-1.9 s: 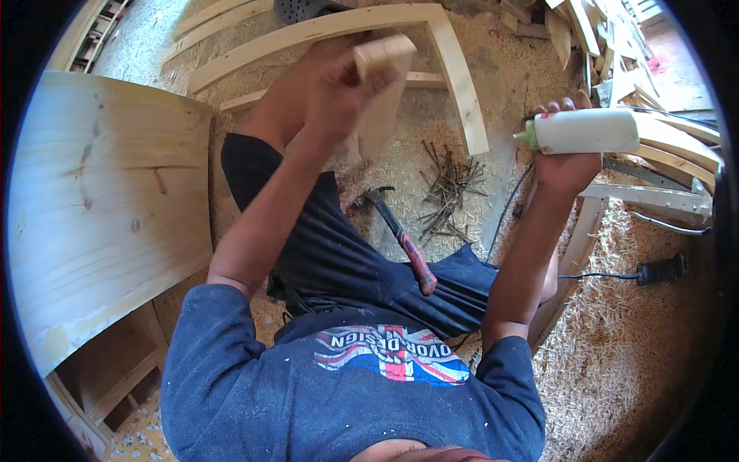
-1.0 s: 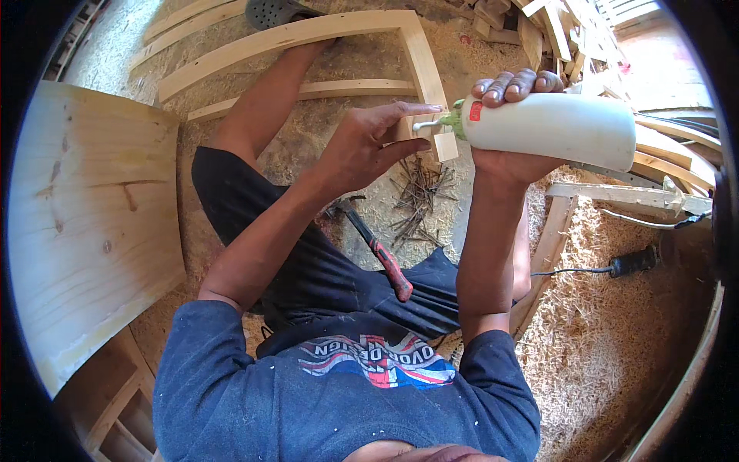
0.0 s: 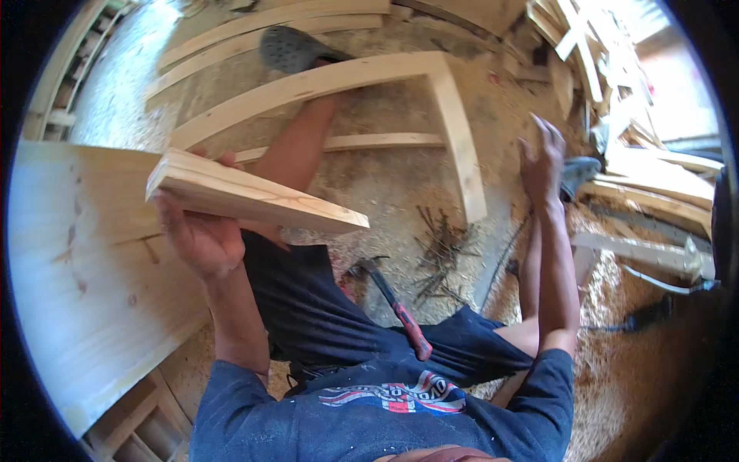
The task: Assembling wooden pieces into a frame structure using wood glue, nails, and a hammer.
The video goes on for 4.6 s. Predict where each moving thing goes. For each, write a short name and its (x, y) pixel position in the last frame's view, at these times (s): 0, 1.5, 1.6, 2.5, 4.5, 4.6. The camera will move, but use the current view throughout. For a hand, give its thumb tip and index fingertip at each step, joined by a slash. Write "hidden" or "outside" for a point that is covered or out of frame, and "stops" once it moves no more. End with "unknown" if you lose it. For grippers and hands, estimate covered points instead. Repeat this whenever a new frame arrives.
short wooden board: (254, 196) (172, 233) (212, 205) (223, 228) (271, 224) (276, 210)
L-shaped wooden frame: (309, 84) hidden hidden (280, 106) hidden hidden
left hand: (155, 202)/(176, 153) (48, 177)/(52, 142) (144, 145)/(141, 114) (205, 199)/(196, 182) (263, 185)/(254, 169) (262, 175)/(256, 177)

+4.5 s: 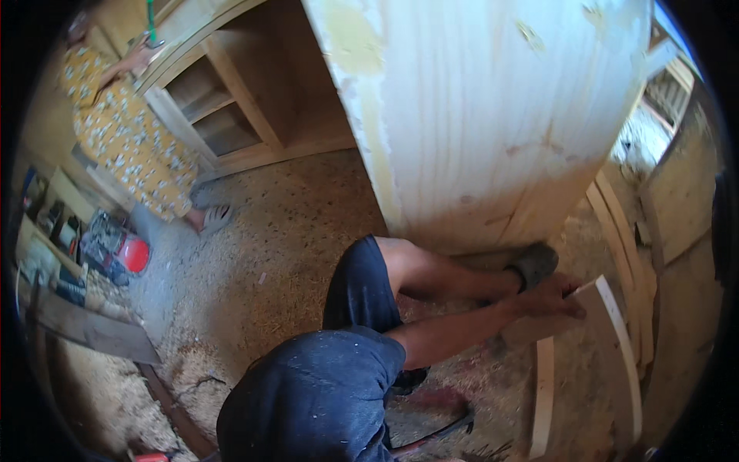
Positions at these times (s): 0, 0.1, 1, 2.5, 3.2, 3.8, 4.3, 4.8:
short wooden board: (543, 323) (551, 324) (564, 300) (559, 298) (569, 304) (567, 301) stops
L-shaped wooden frame: hidden hidden (640, 334) (622, 341) (625, 247) (633, 327) (627, 315) (635, 338)
metal nail: hidden hidden hidden hidden (516, 435) (567, 380) (628, 262) (625, 259)
left hand: (582, 318)/(585, 303) (584, 313)/(572, 301) (597, 292)/(607, 276) (547, 291)/(579, 269) (576, 310)/(590, 281) (594, 292)/(603, 283) (597, 292)/(607, 279) (600, 294)/(610, 279)

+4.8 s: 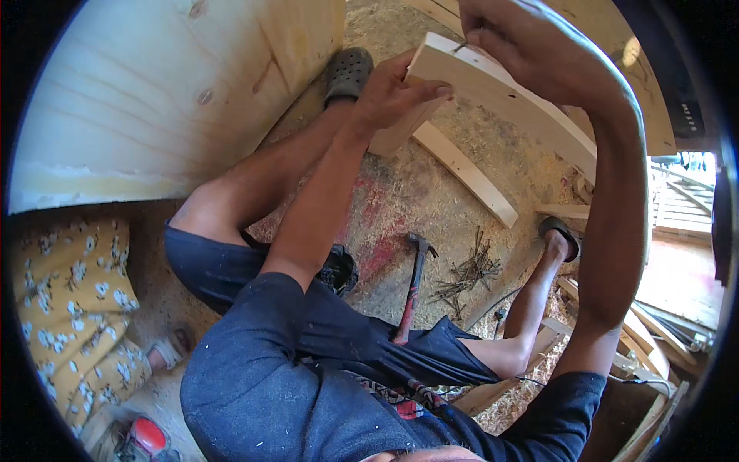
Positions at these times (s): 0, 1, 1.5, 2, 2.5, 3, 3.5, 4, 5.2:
short wooden board: (403, 121) (391, 122) (397, 121) (415, 127) (398, 144) (398, 152) (421, 143) (409, 126) (433, 126)
L-shaped wooden frame: (525, 113) (523, 105) (537, 114) (555, 127) (540, 140) (558, 156) (581, 148) (574, 122) (443, 29)
claw hammer with red and black handle: (412, 286) (481, 238) (673, 180) (602, 143) (540, 122) (549, 155) (697, 291) (564, 208) (411, 297)
metal nail: (461, 46) (468, 44) (458, 49) (476, 52) (456, 67) (458, 72) (486, 66) (466, 32) hidden
left hand: (447, 90)/(447, 68) (447, 92)/(449, 67) (446, 95)/(447, 67) (460, 102)/(465, 75) (441, 119)/(446, 86) (449, 128)/(452, 93) (474, 115)/(476, 82) (463, 87)/(458, 59) (442, 126)/(455, 77)
right hand: (476, 32)/(487, 35) (475, 260)/(496, 238) (669, 176)/(662, 162) unknown

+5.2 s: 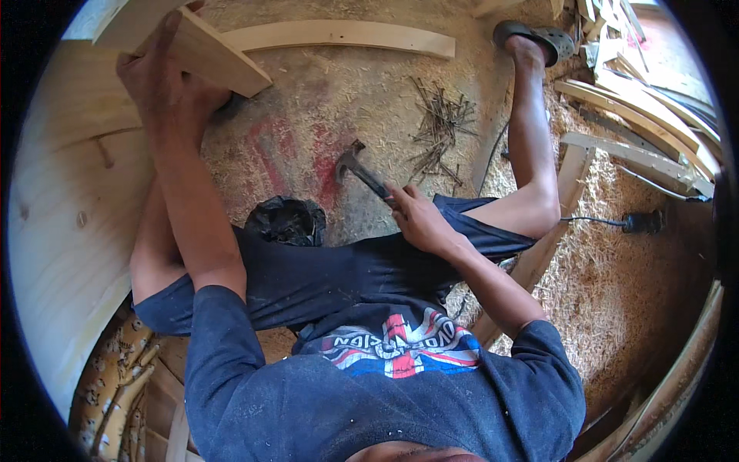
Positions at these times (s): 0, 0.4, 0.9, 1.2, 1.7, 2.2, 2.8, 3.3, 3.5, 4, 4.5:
short wooden board: (210, 55) (215, 68) (221, 58) (216, 73) (222, 64) (222, 56) (212, 49) (227, 54) (234, 56) (241, 63) (240, 60)
L-shaped wooden frame: (133, 17) (127, 29) (151, 22) outside outside outside outside outside outside outside outside
claw hammer with red and black handle: (379, 188) (383, 195) (383, 195) (383, 195) (383, 195) (383, 195) (360, 158) (363, 89) (376, 107) (362, 66) hidden
metal nail: hidden hidden (438, 89) (373, 49) outside hidden hidden outside outside (214, 6) outside
left hand: (217, 47)/(189, 12) (170, 24)/(168, 14) (186, 25)/(177, 13) (207, 28)/(198, 18) (219, 28)/(211, 16) (217, 13)/(212, 8) (211, 15)/(202, 5) (213, 19)/(211, 4) (223, 26)/(215, 12) (240, 31)/(227, 14) (245, 24)/(234, 13)
right hand: (394, 210)/(389, 188) (436, 117)/(441, 113) (443, 96)/(443, 101) outside/(375, 2) outside outside (358, 174)/(358, 155) (374, 106)/(360, 85) (385, 118)/(375, 96) (389, 80)/(363, 45) outside

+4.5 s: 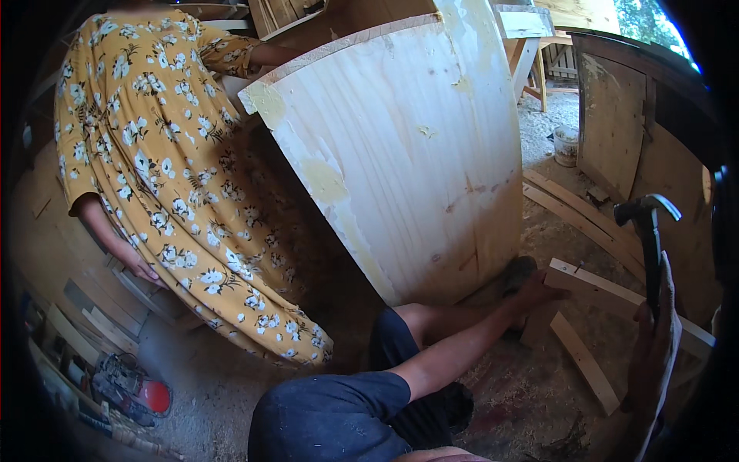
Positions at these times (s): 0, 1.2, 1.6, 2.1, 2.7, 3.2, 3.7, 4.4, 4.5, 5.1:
short wooden board: (540, 314) (538, 315) (541, 316) (538, 318) (537, 320) (538, 307) (546, 315) (544, 348) (538, 354) (517, 412)
L-shaped wooden frame: (629, 305) (629, 305) (632, 302) (630, 305) (643, 306) (642, 291) (649, 300) (664, 335) (666, 334) (663, 376)
claw hammer with red and black handle: (652, 271) (636, 297) (638, 297) (639, 298) (603, 281) (666, 239) (713, 276) outside outside outside
metal nail: hidden hidden hidden hidden (558, 264) (563, 260) (567, 256) (569, 281) (564, 283) (570, 356)
metal nail: (577, 268) (573, 266) (578, 265) (576, 269) (573, 265) (573, 252) (581, 261) hidden hidden hidden
left hand: (565, 297)/(565, 281) (563, 295)/(563, 279) (565, 294)/(565, 277) (567, 300)/(566, 282) (564, 297)/(566, 284) (559, 282)/(559, 270) (569, 289)/(569, 279) (564, 316)/(569, 299) (560, 323)/(563, 307) (129, 300)/(141, 275)
right hand: (648, 309)/(661, 265) (633, 316)/(646, 274) (635, 318)/(646, 279) (639, 329)/(650, 282) (629, 300)/(637, 264) (659, 264)/(660, 248) (700, 243)/(696, 230) outside (520, 457)/(529, 450) unknown

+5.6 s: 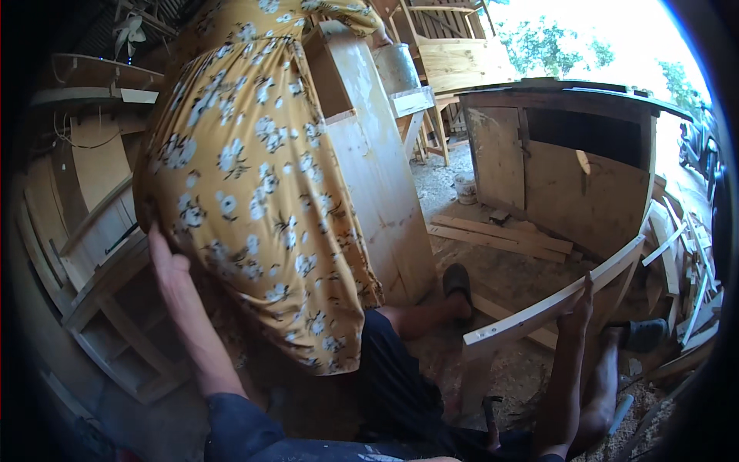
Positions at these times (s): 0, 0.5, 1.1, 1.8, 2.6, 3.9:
short wooden board: (473, 387) (476, 380) (537, 33) (432, 250) (431, 268) (455, 273)
L-shaped wooden frame: (563, 304) (567, 298) (533, 177) (527, 315) (513, 326) (510, 302)
white glue bottle with green cap: hidden hidden hidden hidden (620, 377) (674, 352)
left hand: (151, 209)/(169, 201) (137, 263)/(147, 258) (302, 288)/(297, 281) (436, 246)/(414, 239) (443, 262)/(427, 255) (458, 248)/(451, 232)
right hand: (591, 277)/(583, 275) (582, 276)/(579, 273) (526, 212)/(543, 180) (523, 329)/(514, 312) (515, 337)/(505, 323) (671, 356)/(678, 354)

